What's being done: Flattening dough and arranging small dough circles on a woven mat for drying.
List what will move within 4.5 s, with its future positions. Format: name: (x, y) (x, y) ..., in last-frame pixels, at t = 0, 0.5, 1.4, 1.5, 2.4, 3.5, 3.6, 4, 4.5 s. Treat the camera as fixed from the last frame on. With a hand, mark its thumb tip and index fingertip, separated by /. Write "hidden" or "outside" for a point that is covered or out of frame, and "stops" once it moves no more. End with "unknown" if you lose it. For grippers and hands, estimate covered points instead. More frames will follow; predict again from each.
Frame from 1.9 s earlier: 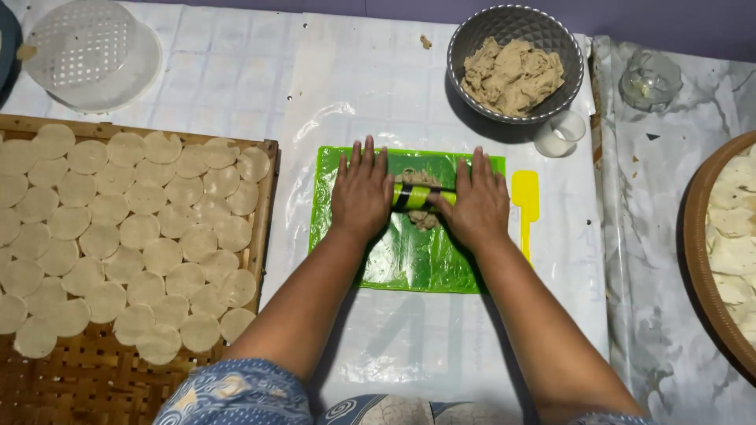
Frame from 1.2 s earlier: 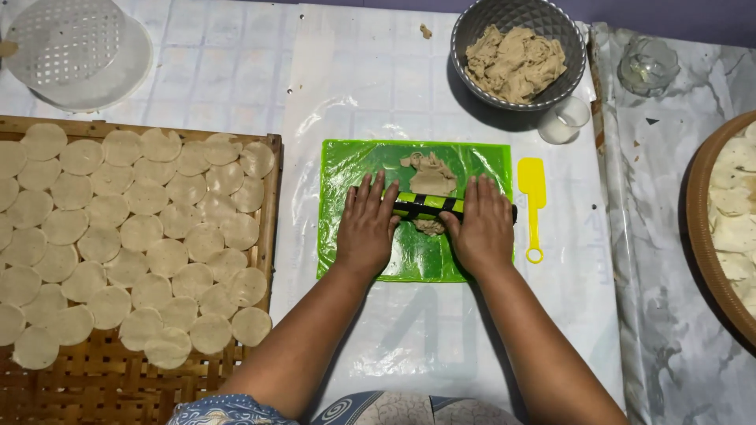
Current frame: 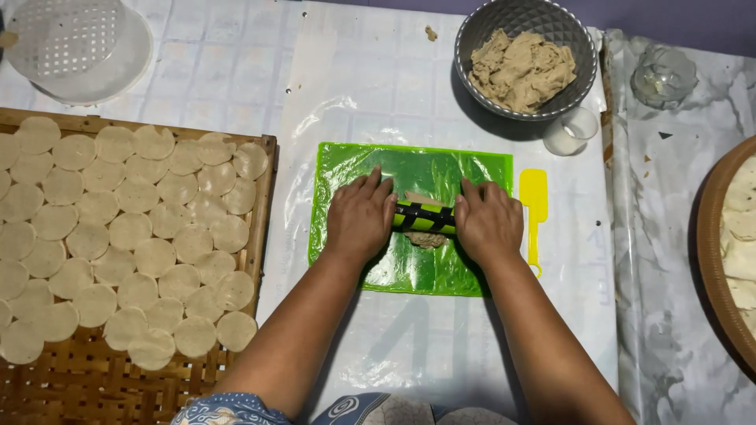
green and black striped rolling pin: (425, 218) (419, 222) (416, 211) (417, 197) (470, 192) (421, 214) (430, 226) (423, 209) (426, 221)
sheet of beige dough: (425, 221) (417, 216) (416, 214) (419, 217) (420, 208) stops
left hand: (396, 196)/(390, 182) (384, 205)/(376, 177) (380, 191)/(372, 168) (380, 163)/(371, 140) (427, 235)/(428, 220) (384, 185)/(375, 156) (385, 204)/(377, 177) (385, 173)/(377, 148) (383, 203)/(379, 179)
right hand: (460, 197)/(464, 183) (446, 208)/(467, 183) (439, 185)/(457, 158) (439, 155)/(455, 129) (486, 237)/(510, 205) (443, 191)/(464, 165) (441, 220)/(467, 191) (443, 178)/(457, 150) (443, 203)/(464, 178)

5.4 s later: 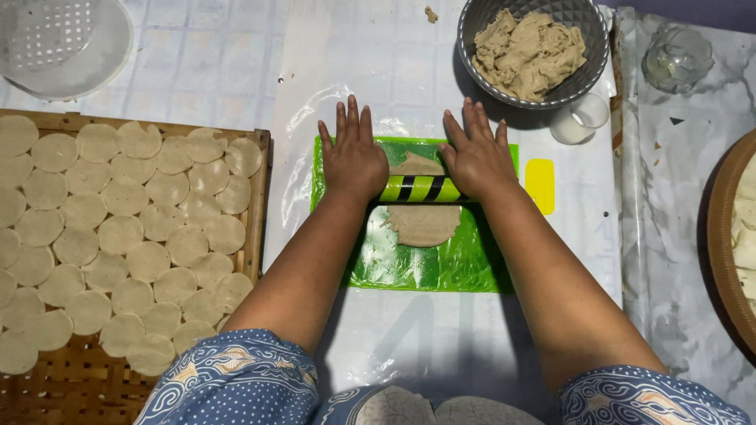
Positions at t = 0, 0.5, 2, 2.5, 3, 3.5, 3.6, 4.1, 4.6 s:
green and black striped rolling pin: (422, 189) (426, 208) (427, 236) (424, 233) (433, 224) (423, 184) (422, 190) (427, 148) (431, 140)
sheet of beige dough: (423, 207) (416, 190) (424, 197) (424, 199) (423, 199) (421, 203) (419, 206) (428, 196) (430, 196)
left hand: (373, 142)/(364, 109) (381, 194)/(374, 164) (396, 239)/(383, 203) (396, 230)/(389, 195) (391, 235)/(374, 197) (387, 146)/(370, 117) (377, 181)/(371, 151) (396, 118)/(385, 102) (396, 84)/(383, 66)
right hand: (442, 144)/(448, 114) (439, 191)/(459, 160) (446, 242)/(479, 201) (442, 222)/(467, 189) (444, 228)/(472, 193) (452, 140)/(461, 137) (456, 177)/(463, 163) (445, 116)/(456, 101) (455, 164)/(457, 128)

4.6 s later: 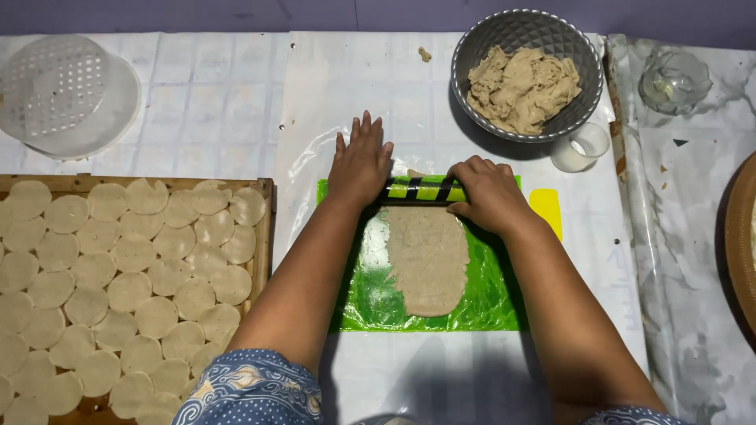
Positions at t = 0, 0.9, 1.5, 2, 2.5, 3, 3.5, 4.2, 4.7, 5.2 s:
green and black striped rolling pin: (425, 190) (413, 160) (428, 241) (429, 252) (429, 290) (434, 323) (430, 294) (414, 224) (413, 172) (417, 172)
sheet of beige dough: (428, 244) (417, 226) (421, 226) (423, 226) (422, 236) (424, 249) (423, 244) (417, 249) (422, 245) (424, 249)
left hand: (389, 141)/(377, 122) (372, 132)/(366, 118) (370, 214)/(379, 179) (390, 210)/(379, 174) (394, 282)/(387, 247) (394, 353)/(393, 313) (402, 266)/(385, 231) (385, 231)/(385, 208) (386, 138)/(379, 113) (377, 117)/(368, 79)
right hand: (451, 212)/(451, 177) (435, 127)/(457, 136) (456, 260)/(456, 224) (453, 210)/(465, 183) (452, 286)/(468, 248) (461, 355)/(472, 313) (452, 272)/(463, 237) (444, 242)/(442, 212) (432, 137)/(449, 131) (441, 186)/(439, 155)

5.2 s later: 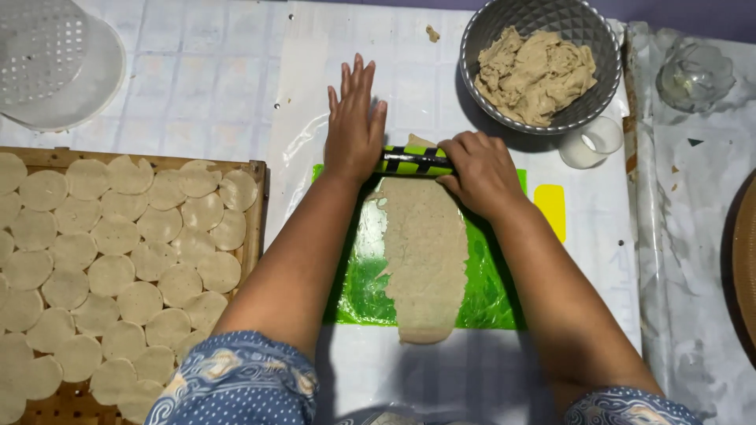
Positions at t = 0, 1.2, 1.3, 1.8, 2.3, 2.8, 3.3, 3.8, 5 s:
green and black striped rolling pin: (419, 162) (602, 273) stops
yellow plastic spatula: (553, 224) (533, 231) (541, 235) (446, 322) (502, 316) (463, 162) (474, 158) (531, 249) (548, 288)
small strip of dough: hidden hidden hidden hidden (420, 327) (418, 345) (349, 261) (430, 152) (384, 257)
left hand: (379, 104)/(371, 64) (399, 347)/(410, 329) (399, 346)/(409, 328) (396, 340)/(409, 327) (407, 340)/(404, 324) (408, 345)/(407, 337) (345, 277)/(349, 249) (423, 156)/(432, 144) (378, 247)/(362, 230)
right hand: (444, 177)/(443, 145) (531, 253)/(551, 234) (542, 257)/(550, 240) (447, 322)/(444, 318) (516, 321)/(503, 311) (454, 165)/(457, 167) (473, 155)/(462, 163) (533, 261)/(530, 252) (547, 289)/(567, 273)

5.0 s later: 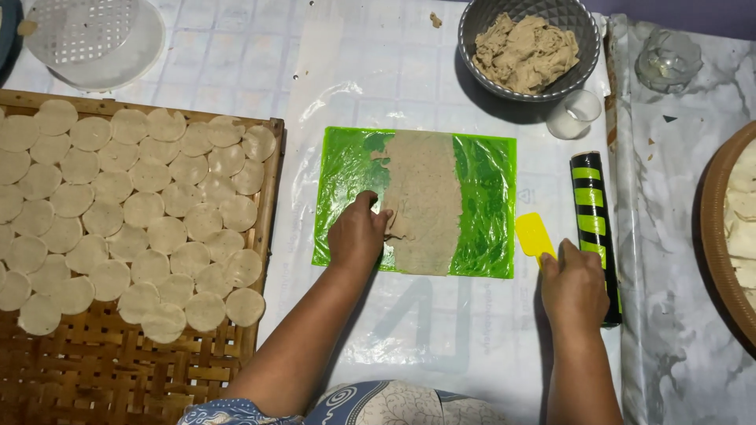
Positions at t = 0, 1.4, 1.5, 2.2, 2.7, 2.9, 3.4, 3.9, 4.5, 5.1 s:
green and black striped rolling pin: (594, 236) (409, 240) (409, 240) (408, 201) (409, 215) (412, 220) (405, 270) (407, 237) (410, 182) (408, 158)
sheet of beige dough: (423, 202) (422, 204) (423, 204) (414, 212) (420, 199) (421, 198) (425, 208) (421, 214) (416, 216) (411, 209)
left hand: (387, 214)/(372, 200) (361, 225)/(353, 198) (360, 222)/(353, 197) (368, 152)/(355, 129) (369, 169)/(357, 139) (376, 172)/(367, 142) (375, 274)/(365, 237) (352, 234)/(363, 208) (374, 142)/(368, 122) (373, 140)/(366, 121)
right hand: (546, 260)/(566, 245) (412, 254)/(408, 223) (409, 250)/(409, 218) (415, 161)/(435, 137) (442, 156)/(463, 134) (438, 167)/(451, 149) (428, 276)/(435, 239) (449, 251)/(440, 228) (427, 152)/(452, 132) (400, 170)/(423, 142)

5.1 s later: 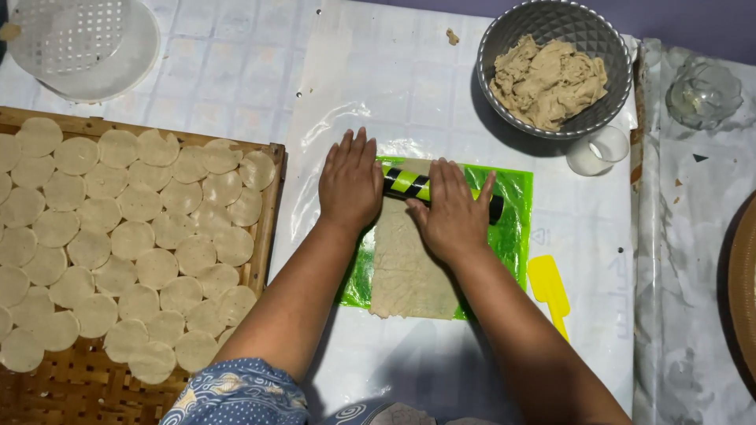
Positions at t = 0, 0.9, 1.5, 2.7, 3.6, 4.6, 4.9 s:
green and black striped rolling pin: (417, 187) (424, 214) (421, 174) (416, 249) (407, 296) (601, 274) (601, 274)
yellow plastic spatula: (555, 308) (555, 308) (555, 308) (555, 308) (555, 308) (555, 297) (551, 287)
left hand: (379, 164)/(373, 141) (388, 203)/(382, 174) (393, 114)/(378, 85) (379, 223)/(373, 190) (370, 293)/(362, 254) (426, 331)/(423, 291) (428, 331)/(422, 289)
right hand: (407, 199)/(433, 166) (432, 229)/(444, 190) (436, 132)/(459, 100) (440, 221)/(458, 194) (429, 301)/(444, 257) (571, 302)/(590, 291) (549, 285)/(572, 287)

